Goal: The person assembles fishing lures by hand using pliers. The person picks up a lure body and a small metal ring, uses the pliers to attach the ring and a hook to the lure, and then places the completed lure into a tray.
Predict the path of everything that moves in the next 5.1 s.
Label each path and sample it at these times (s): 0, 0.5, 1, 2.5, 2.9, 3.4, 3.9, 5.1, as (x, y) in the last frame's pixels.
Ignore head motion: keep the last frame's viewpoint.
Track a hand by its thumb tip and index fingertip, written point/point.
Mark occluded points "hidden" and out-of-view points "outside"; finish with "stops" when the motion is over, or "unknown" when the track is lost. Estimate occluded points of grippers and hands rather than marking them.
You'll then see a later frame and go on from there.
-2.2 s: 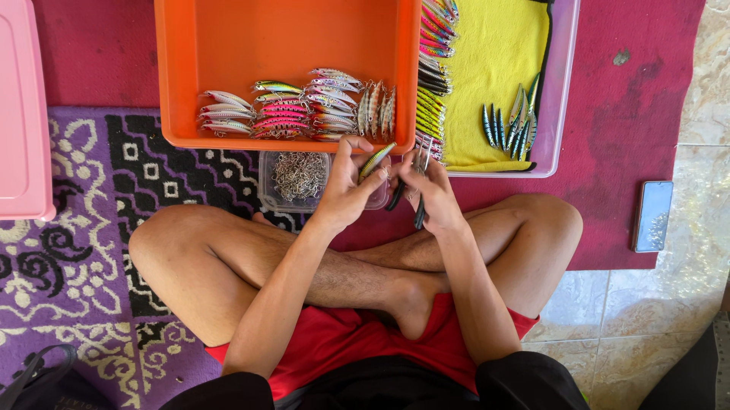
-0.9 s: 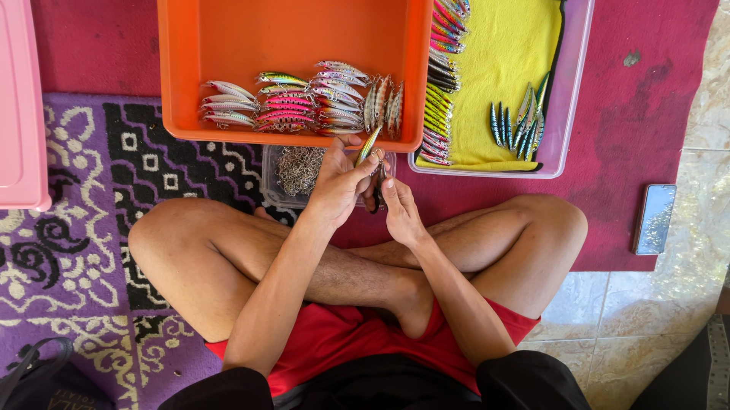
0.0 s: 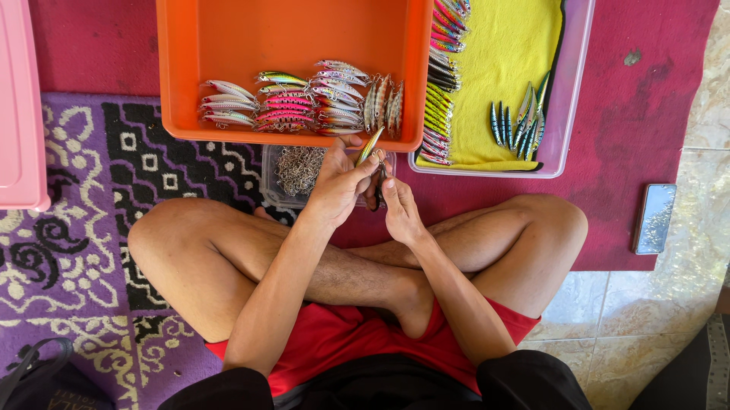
green and yellow fishing lure: (370, 146) (368, 147) (371, 150) (371, 167) stops
black-handled pliers: (380, 184) (384, 185) (402, 187) (396, 192) (403, 192) (397, 173) (401, 192) (399, 173)
small metal split ring: (380, 155) (381, 154) (404, 149) (394, 157) stops
left hand: (381, 158)/(362, 141) (382, 156)/(363, 137) (367, 151)/(378, 148) (386, 160)/(396, 149) stops
right hand: (389, 177)/(367, 199) (389, 177)/(369, 203) (411, 162)/(388, 190) (395, 168)/(373, 201) (401, 169)/(391, 206) (397, 175)/(399, 200) (405, 168)/(389, 204) (403, 170)/(401, 199)

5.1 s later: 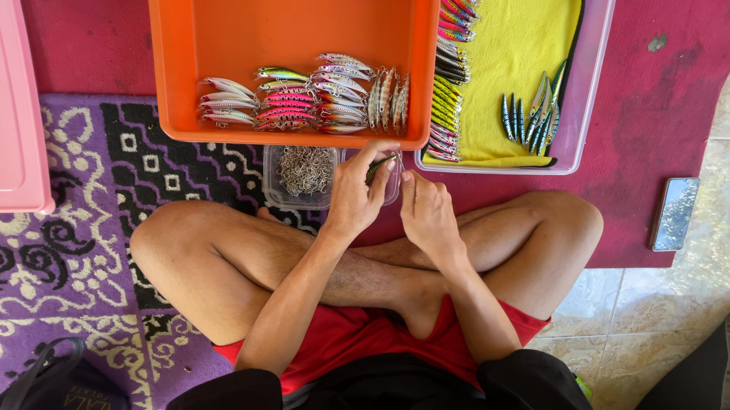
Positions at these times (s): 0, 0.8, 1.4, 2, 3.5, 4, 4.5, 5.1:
green and yellow fishing lure: (375, 167) (374, 168) (372, 168) (372, 169) (362, 176) stops
black-handled pliers: (404, 171) (400, 167) (399, 170) (401, 170) (426, 176) (426, 181) stops
small metal split ring: (398, 156) (393, 155) (390, 156) (393, 155) (393, 171) (399, 180) stops
left hand: (389, 159)/(400, 144) (387, 158)/(394, 145) (386, 160)/(394, 146) (388, 158)/(396, 144) (390, 169)/(399, 155) (400, 182)/(410, 176) (397, 179)/(407, 178) (395, 177)/(404, 175)
right hand: (407, 168)/(406, 198) (403, 172)/(404, 195) (400, 175)/(403, 196) (404, 168)/(403, 199) (396, 176)/(400, 171) (408, 187)/(407, 180) (397, 194)/(403, 180) (401, 192)/(407, 182)

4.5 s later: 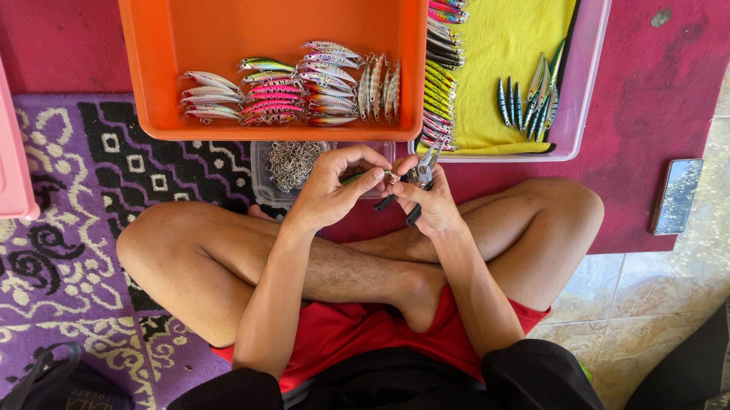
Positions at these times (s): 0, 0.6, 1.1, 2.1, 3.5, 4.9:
green and yellow fishing lure: (354, 178) (352, 177) (352, 176) (368, 175) stops
small metal split ring: (390, 174) (389, 174) (389, 170) (398, 162) (403, 160) (404, 155)
left hand: (388, 174)/(398, 172) (386, 171)/(395, 169) (383, 171)/(393, 167) (394, 169)/(389, 169) (395, 168)/(390, 168) (386, 166)/(391, 157)
right hand: (390, 188)/(396, 172) (394, 186)/(400, 175) (393, 173)/(397, 170) (408, 153)/(406, 152) stops

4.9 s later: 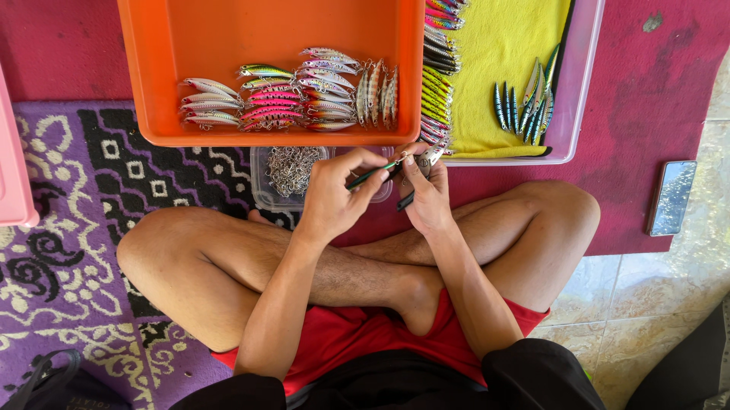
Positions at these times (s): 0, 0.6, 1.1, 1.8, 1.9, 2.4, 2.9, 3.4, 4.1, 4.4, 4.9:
green and yellow fishing lure: (367, 175) (316, 143) (316, 150) (317, 149) (318, 148) (320, 148) (318, 148) (338, 156) (349, 170) (357, 173) (359, 172)
black-handled pliers: (423, 166) (396, 198) (395, 186) (398, 188) (395, 193) (377, 193) (391, 197) (402, 192) (405, 172) (409, 187) (406, 189)
small metal split ring: (401, 159) hidden hidden hidden hidden hidden hidden (355, 133) hidden hidden hidden
small metal split ring: hidden hidden hidden hidden hidden hidden (362, 183) (373, 172) (377, 188) stops
left hand: (385, 170)/(389, 162) (323, 138)/(320, 121) (325, 139)/(318, 119) (333, 142)/(323, 121) (333, 141)/(321, 120) (336, 143)/(325, 121) (340, 148)/(324, 124) (360, 172)/(337, 129) (370, 183)/(351, 134) (375, 192)/(358, 140) (372, 189)/(355, 141)
right hand: (410, 156)/(406, 155) (394, 218)/(398, 202) (384, 194)/(396, 181) (386, 193)/(395, 184) (384, 200)/(393, 188) (366, 200)/(377, 187) (371, 201)/(381, 194) (391, 200)/(387, 188) (403, 178)/(392, 173) (375, 200)/(397, 188) (376, 199)/(395, 188)

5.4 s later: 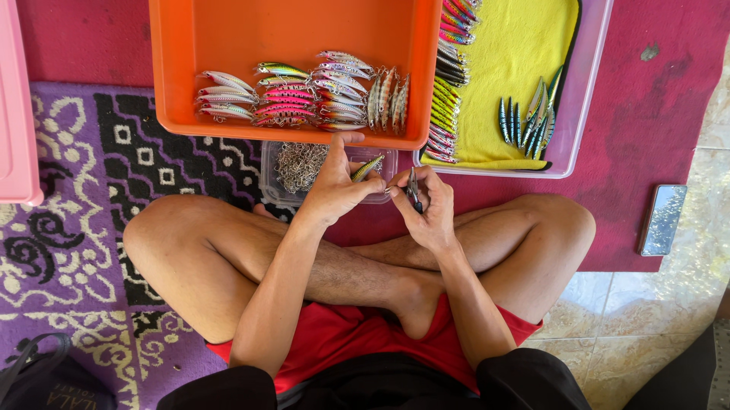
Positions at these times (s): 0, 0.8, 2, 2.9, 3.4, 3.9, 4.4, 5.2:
green and yellow fishing lure: (366, 170) (377, 166) (377, 169) (365, 156) (367, 156) (366, 155) stops
black-handled pliers: (413, 190) (426, 185) (433, 187) (392, 190) (394, 191) (401, 208) (388, 195) (386, 191)
small metal split ring: (381, 154) (395, 148) (394, 150) hidden hidden hidden hidden hidden
small metal split ring: (387, 190) (408, 181) (407, 182) (389, 163) (392, 162) (392, 162) (388, 160) (383, 156)
left hand: (381, 185)/(365, 138) (400, 188)/(397, 132) (407, 186)/(399, 134) (389, 166)/(373, 132) (391, 166)/(373, 134) (390, 167)/(372, 135) (384, 162)/(362, 139) (382, 159)/(360, 137)
right hand: (391, 189)/(402, 188) (406, 183)/(412, 179) (407, 188)/(418, 186) (401, 191)/(378, 204) (402, 186)/(377, 203) (408, 184)/(397, 216) (399, 177)/(373, 198) (395, 176)/(369, 199)

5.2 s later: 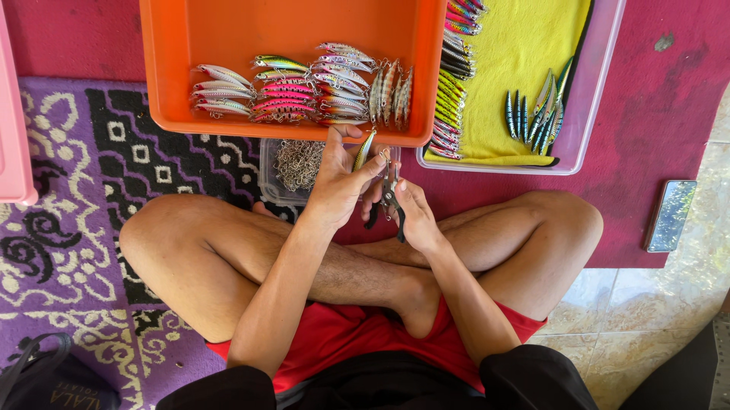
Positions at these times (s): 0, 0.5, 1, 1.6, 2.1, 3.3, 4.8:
green and yellow fishing lure: (364, 150) (364, 151) (364, 152) (363, 140) (385, 145) (387, 153) (389, 152)
black-handled pliers: (389, 190) (388, 188) (390, 188) (406, 192) (398, 192) (413, 197) (403, 183)
small metal split ring: (386, 154) (386, 154) (388, 154) (408, 150) (393, 159) (395, 170) (396, 168)
left hand: (384, 157)/(361, 134) (386, 158)/(363, 135) (389, 159)/(365, 135) (356, 154)/(372, 137) (387, 170)/(388, 149) (397, 174)/(398, 163) (398, 174)/(399, 156)
right hand: (398, 175)/(371, 198) (397, 178)/(370, 194) (399, 176)/(375, 198) (416, 166)/(393, 189) (406, 174)/(387, 200) (410, 180)/(403, 212) (406, 184)/(401, 205)

